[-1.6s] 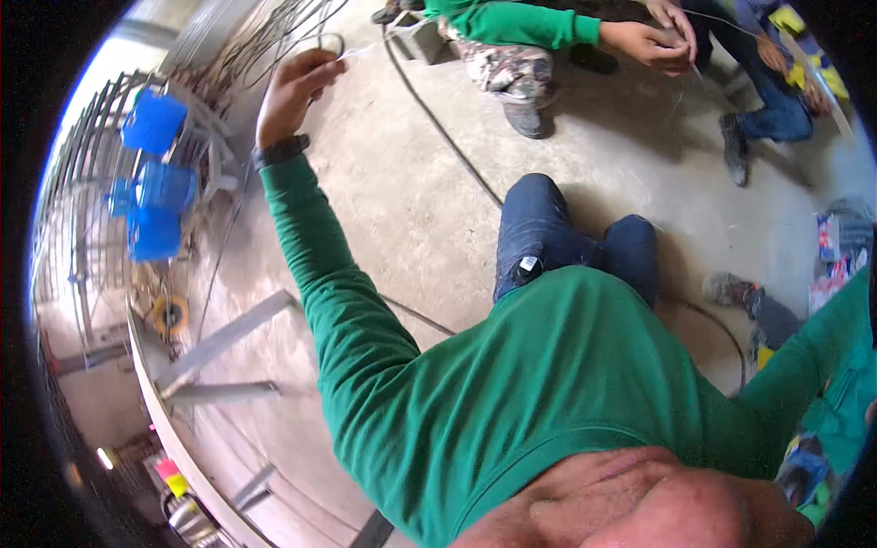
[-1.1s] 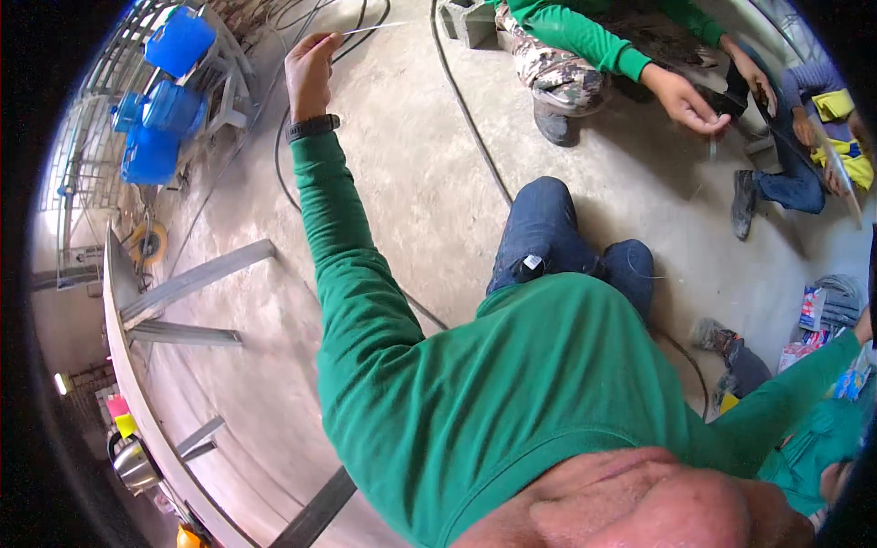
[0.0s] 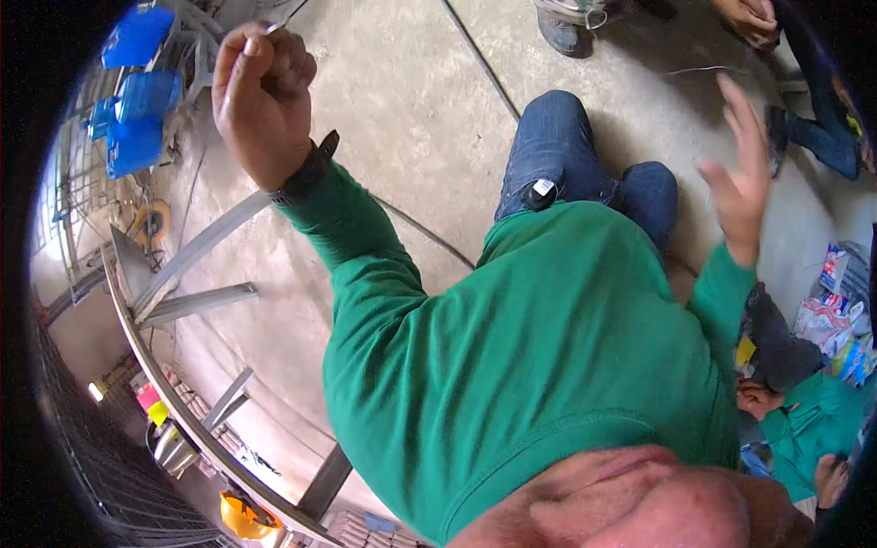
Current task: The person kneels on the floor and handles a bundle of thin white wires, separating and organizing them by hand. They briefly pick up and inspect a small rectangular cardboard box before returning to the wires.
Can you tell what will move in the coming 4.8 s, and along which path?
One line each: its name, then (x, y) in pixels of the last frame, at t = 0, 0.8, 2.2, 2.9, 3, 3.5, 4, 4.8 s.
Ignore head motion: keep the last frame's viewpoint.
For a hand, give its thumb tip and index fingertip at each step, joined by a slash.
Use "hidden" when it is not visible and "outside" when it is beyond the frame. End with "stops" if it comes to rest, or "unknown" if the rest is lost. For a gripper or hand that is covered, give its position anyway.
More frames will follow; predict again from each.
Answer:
thin white wire bundle: (277, 26) hidden hidden hidden hidden hidden hidden (810, 74)
right hand: (714, 157)/(740, 101) outside unknown

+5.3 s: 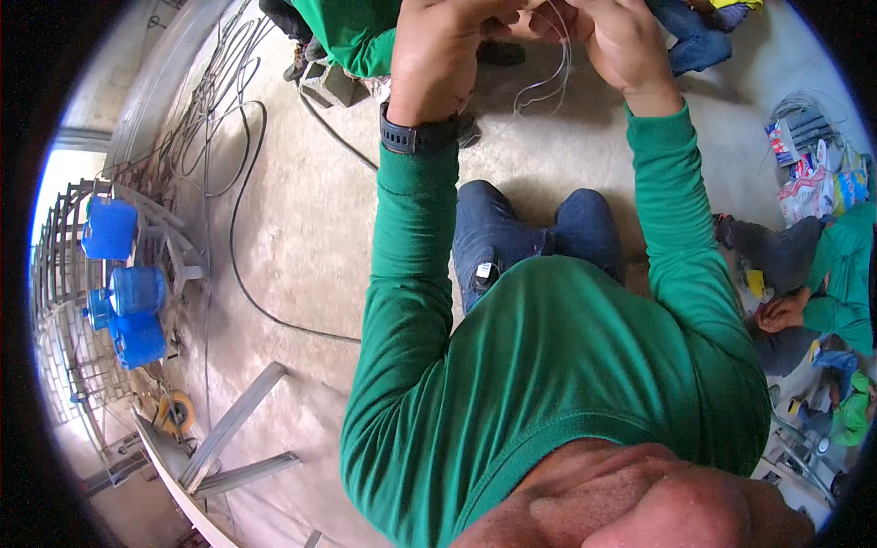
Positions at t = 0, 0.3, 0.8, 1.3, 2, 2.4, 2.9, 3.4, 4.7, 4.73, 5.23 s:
thin white wire bundle: (559, 62) (563, 63) (530, 49) (551, 59) (568, 66) (562, 48) (545, 50) (587, 54) (568, 40) (567, 41) (576, 53)
left hand: outside outside outside/(505, 4) outside/(514, 3) outside (427, 3)/(461, 4) outside outside outside outside (573, 18)/(570, 8)
right hand: outside outside outside (560, 9)/(543, 4) outside outside outside outside outside outside outside/(578, 5)

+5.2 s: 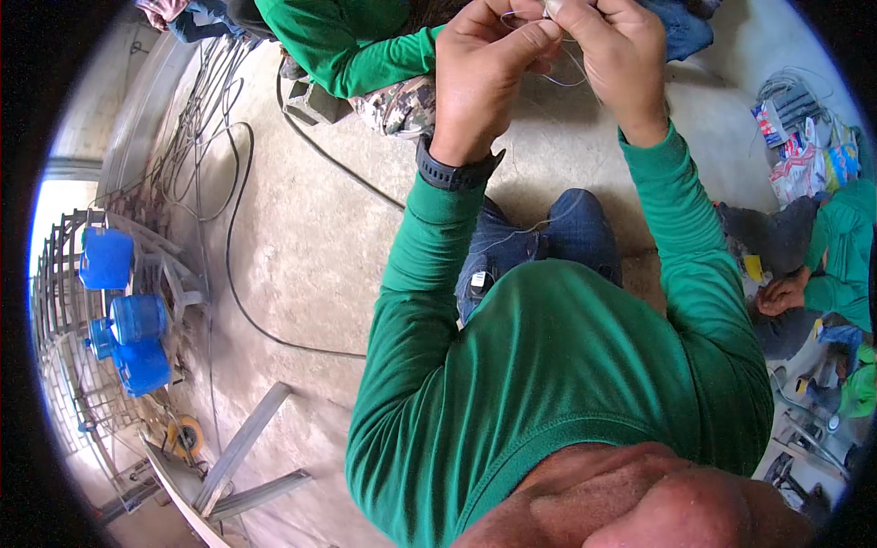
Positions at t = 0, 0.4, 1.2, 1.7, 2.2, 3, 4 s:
thin white wire bundle: (555, 58) (549, 57) (539, 65) (543, 43) (546, 33) (543, 64) (532, 89)
left hand: (550, 21)/(546, 11) (529, 13)/(524, 9) (512, 27)/(515, 16) (533, 27)/(522, 3) (528, 28)/(540, 31) (526, 46)/(519, 32) (517, 72)/(517, 69)
right hand: outside/(555, 7) (555, 11)/(553, 21) (553, 16)/(551, 28) (564, 11)/(551, 21) (565, 19)/(556, 33) (553, 30)/(544, 18) (539, 62)/(539, 63)

